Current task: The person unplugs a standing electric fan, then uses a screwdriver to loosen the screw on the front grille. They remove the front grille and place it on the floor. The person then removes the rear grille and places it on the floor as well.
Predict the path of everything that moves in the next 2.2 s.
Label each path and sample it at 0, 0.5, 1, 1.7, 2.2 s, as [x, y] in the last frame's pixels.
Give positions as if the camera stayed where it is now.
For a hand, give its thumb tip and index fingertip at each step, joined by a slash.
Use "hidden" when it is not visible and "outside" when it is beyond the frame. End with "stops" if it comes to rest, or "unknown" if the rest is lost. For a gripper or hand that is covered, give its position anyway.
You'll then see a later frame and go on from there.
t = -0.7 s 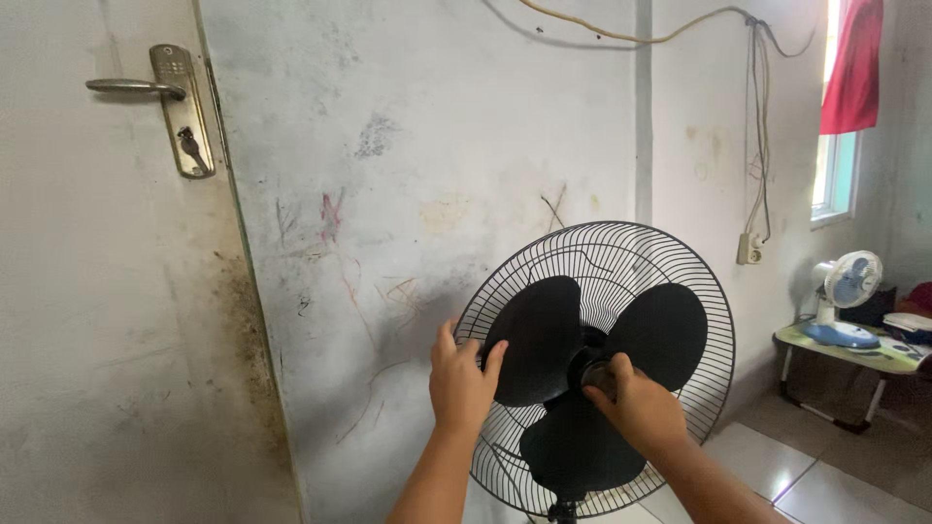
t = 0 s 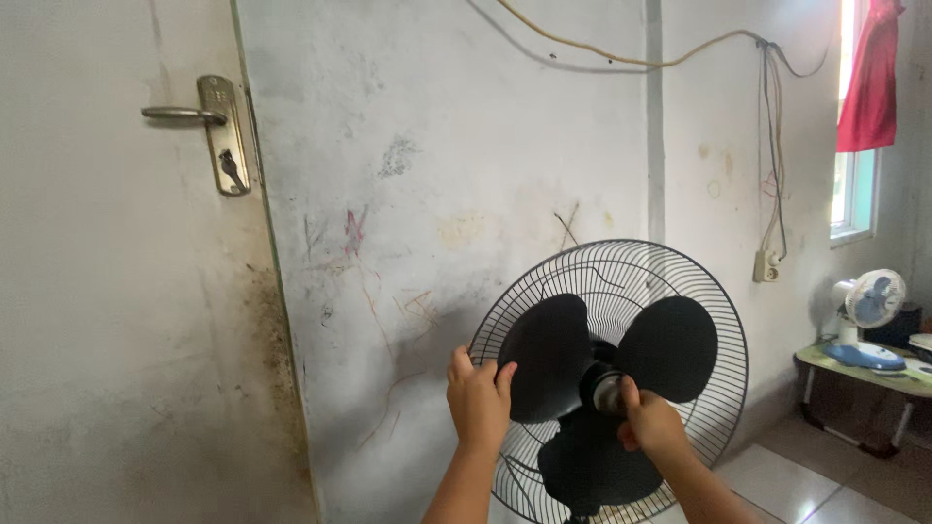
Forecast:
right hand: [625, 378]/[625, 412] [610, 416]/[625, 378] [620, 402]/[631, 433] [614, 413]/[627, 384] [630, 407]/[643, 386]

